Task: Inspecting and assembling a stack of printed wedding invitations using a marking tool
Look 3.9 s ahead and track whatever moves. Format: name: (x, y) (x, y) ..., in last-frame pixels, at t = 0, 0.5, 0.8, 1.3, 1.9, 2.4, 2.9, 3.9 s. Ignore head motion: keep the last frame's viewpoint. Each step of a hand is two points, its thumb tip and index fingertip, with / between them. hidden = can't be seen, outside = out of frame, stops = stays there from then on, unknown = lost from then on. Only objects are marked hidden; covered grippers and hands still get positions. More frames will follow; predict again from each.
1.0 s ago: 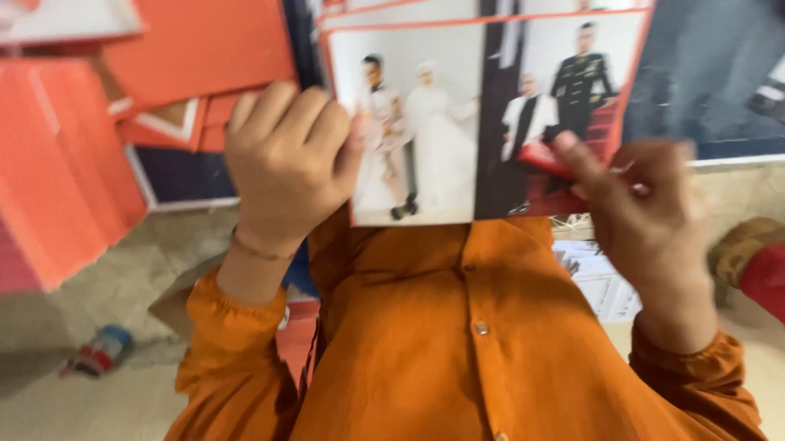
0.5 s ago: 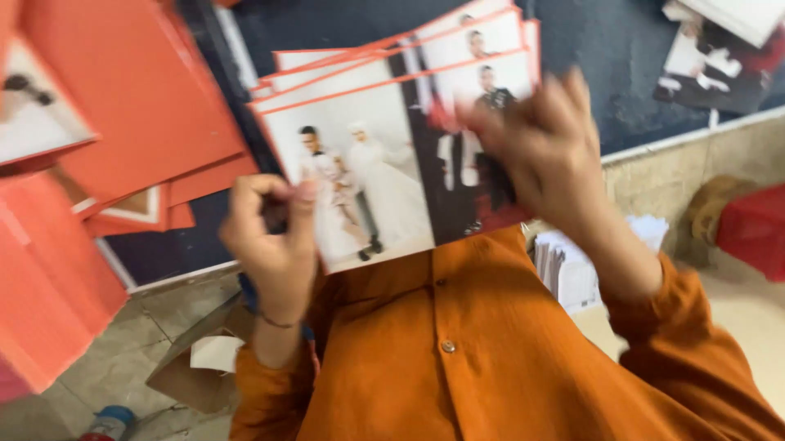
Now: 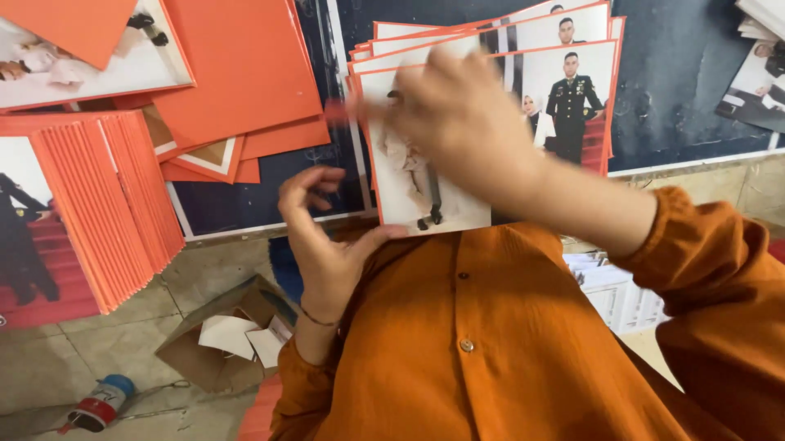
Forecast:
orange-bordered trifold wedding invitation: (486, 137) (475, 151) (479, 157) (492, 159) (480, 150) (485, 143) (480, 139) (474, 131)
red marking tool: (358, 111) (489, 205) (509, 180) outside (486, 147) (530, 55) (501, 149) (614, 77)
left hand: (406, 231)/(315, 173) (468, 238)/(455, 167) (481, 234)/(466, 143) (501, 244)/(508, 209) (391, 246)/(376, 227) (392, 243)/(377, 223) (380, 244)/(357, 223) (435, 164)/(381, 147)
right hand: (397, 119)/(349, 97) (461, 244)/(512, 161) (486, 226)/(540, 149) outside (512, 189)/(500, 159) (514, 117)/(530, 60) (514, 200)/(507, 187) (548, 121)/(604, 133)

